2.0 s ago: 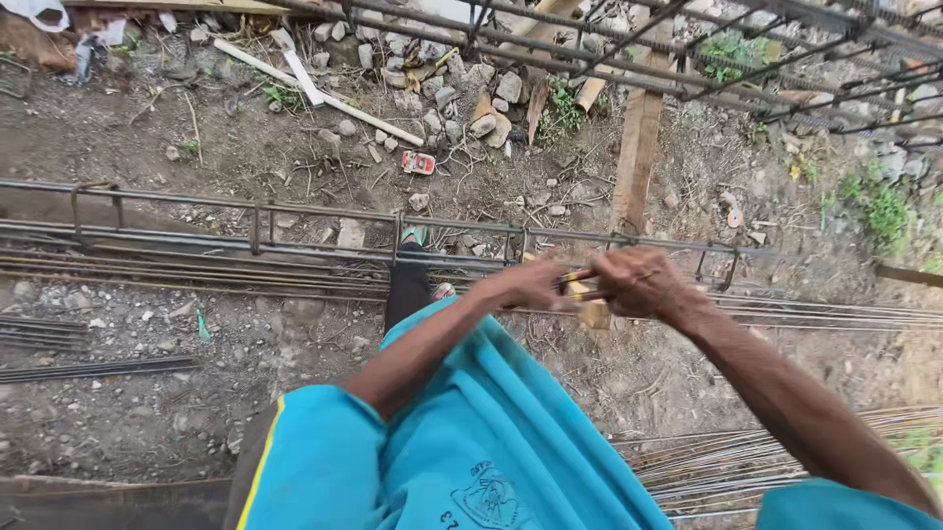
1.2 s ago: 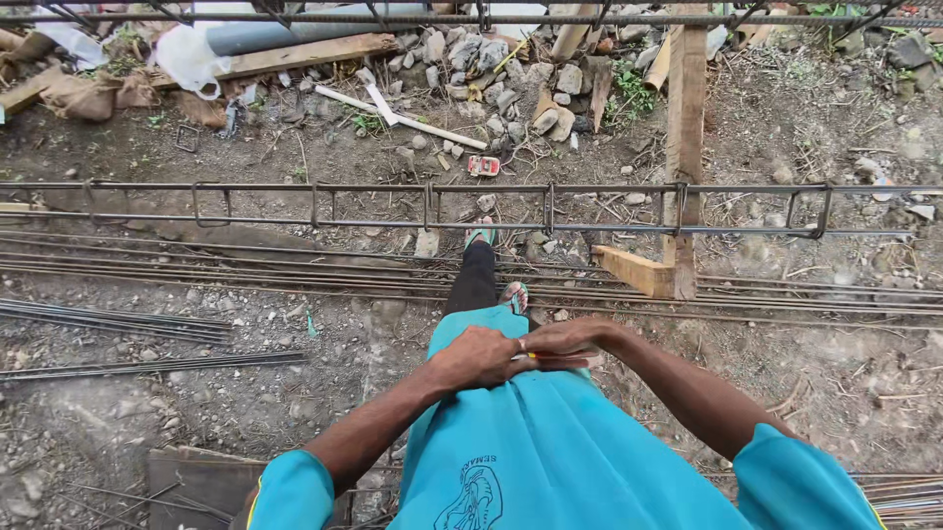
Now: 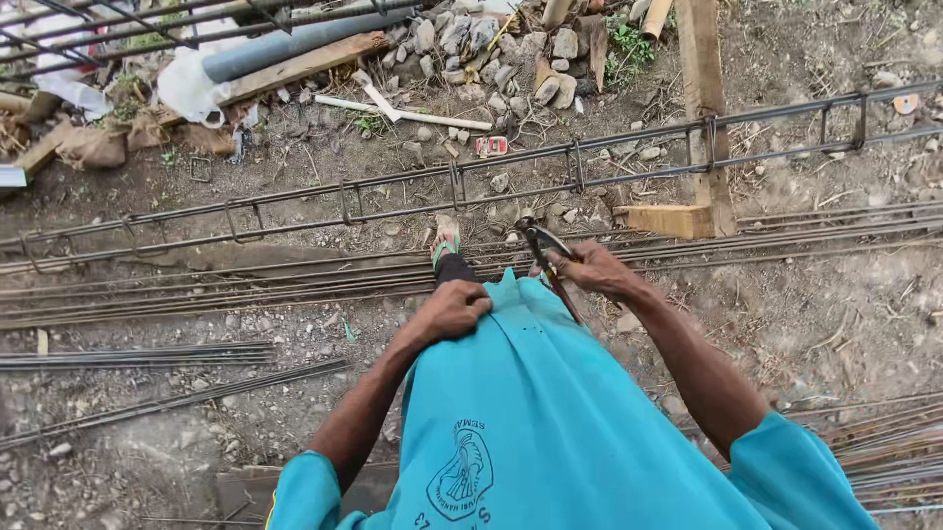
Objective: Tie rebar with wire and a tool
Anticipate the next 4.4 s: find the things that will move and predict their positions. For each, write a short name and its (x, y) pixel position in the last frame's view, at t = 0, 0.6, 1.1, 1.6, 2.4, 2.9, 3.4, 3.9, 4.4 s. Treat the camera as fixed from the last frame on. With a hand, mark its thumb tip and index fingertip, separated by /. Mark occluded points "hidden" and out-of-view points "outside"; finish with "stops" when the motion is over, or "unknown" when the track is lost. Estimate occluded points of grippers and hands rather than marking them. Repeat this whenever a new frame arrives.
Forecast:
red-handled pincer pliers: (548, 261) (648, 188) (480, 279) (533, 260) (485, 224) (479, 220) (480, 222) (475, 230) (474, 233)
short piece of thin tie wire: hidden hidden (452, 251) (453, 231) (454, 206) (443, 203) (453, 203) (456, 202) (462, 197)
left hand: (486, 304)/(490, 305) (434, 276)/(443, 276) (456, 258)/(461, 245) (427, 207)/(434, 198) (443, 190)/(446, 195) (438, 182)/(448, 188) (446, 199)/(450, 193) (458, 200)/(448, 189) (461, 196)/(450, 193)
right hand: (542, 260)/(553, 279) (611, 205)/(589, 205) (490, 282)/(476, 270) (511, 242)/(512, 240) (463, 215)/(464, 215) (457, 207)/(465, 214) (466, 207)/(471, 216) (463, 209)/(468, 215) (458, 212)/(459, 211)

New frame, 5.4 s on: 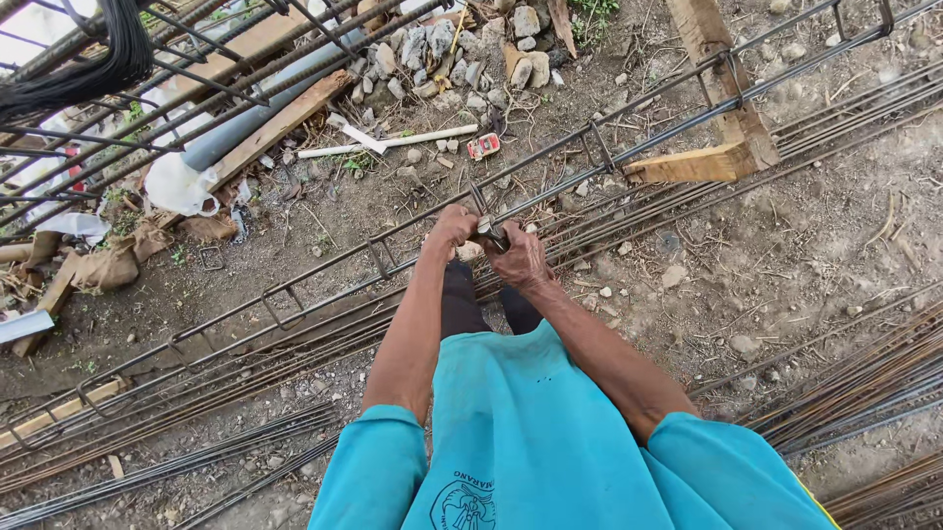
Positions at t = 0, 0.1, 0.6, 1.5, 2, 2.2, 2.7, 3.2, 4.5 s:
red-handled pincer pliers: (498, 240) (498, 237) (509, 233) (513, 239) (534, 288) (520, 293) (529, 288) (516, 220) (545, 268)
left hand: (476, 219)/(474, 229) (483, 218)/(477, 229) (485, 226)/(480, 236) (483, 225)/(473, 237) (478, 225)/(478, 228) (484, 251)/(477, 228) (476, 250)/(473, 221) (485, 234)/(478, 227) (476, 238)/(474, 232)
right hand: (487, 238)/(499, 241) (491, 238)/(501, 240) (495, 237)/(496, 235) (493, 234)/(495, 235) (512, 258)/(516, 258) (498, 293)/(498, 276) (510, 279)/(508, 271) (537, 233)/(527, 214) (533, 276)/(531, 273)

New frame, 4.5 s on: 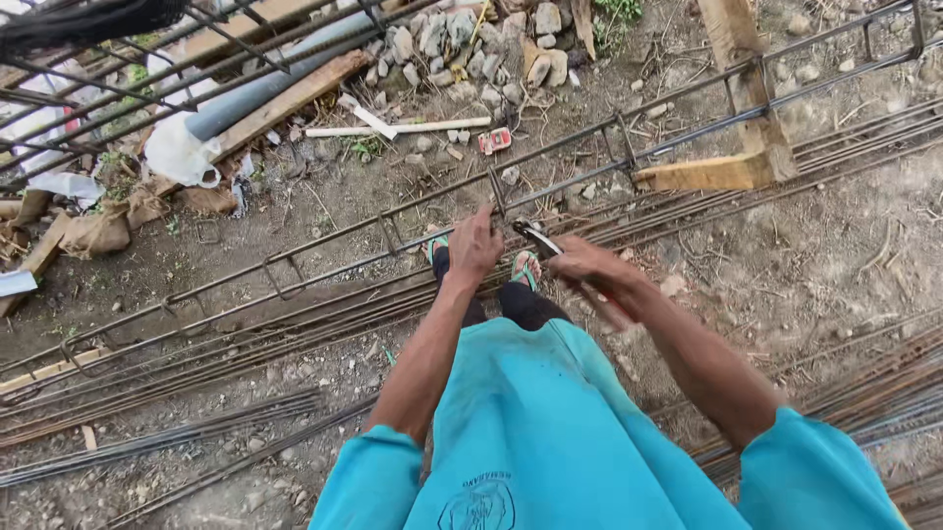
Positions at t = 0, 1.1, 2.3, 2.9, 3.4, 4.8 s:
red-handled pincer pliers: (560, 262) (521, 254) (544, 274) (534, 275) (540, 282) (549, 245)
left hand: (492, 227)/(490, 221) (536, 230)/(526, 241) (537, 219)/(542, 240) (539, 226)/(545, 253) (544, 234)/(541, 257) (520, 219)/(526, 209)
right hand: (548, 268)/(545, 266) (520, 286)/(531, 245) (538, 304)/(541, 303) (540, 310)/(537, 310) (530, 318)/(546, 318) (538, 264)/(532, 258)

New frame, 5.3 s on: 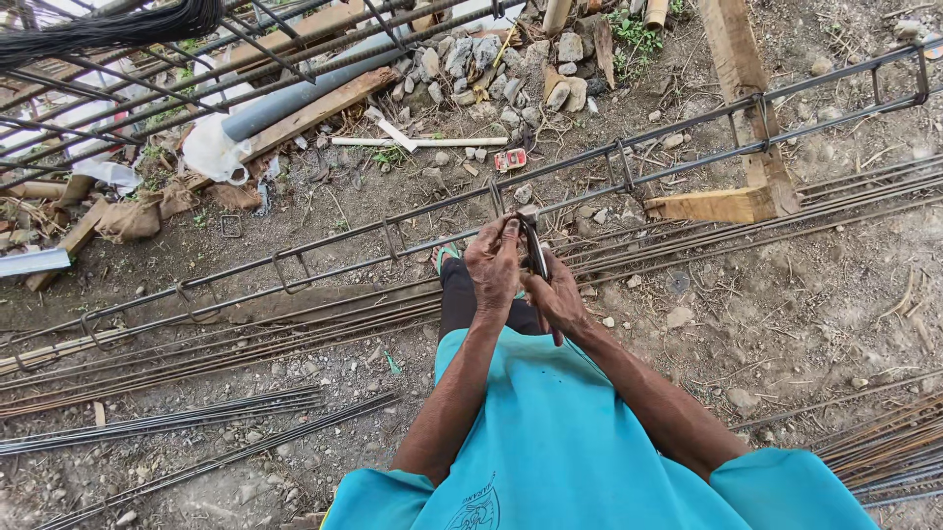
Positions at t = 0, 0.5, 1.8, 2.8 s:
red-handled pincer pliers: (538, 265) (608, 192) (530, 280) (550, 288)
short piece of thin tie wire: (513, 219) (535, 210) (477, 257) (491, 213)
left hand: (511, 221)/(513, 211) (512, 220)/(524, 216) (483, 248)/(486, 252) (488, 203)/(500, 203)
right hand: (525, 274)/(522, 265) (573, 191)/(562, 199) (512, 282)/(507, 283) (523, 268)/(521, 271)

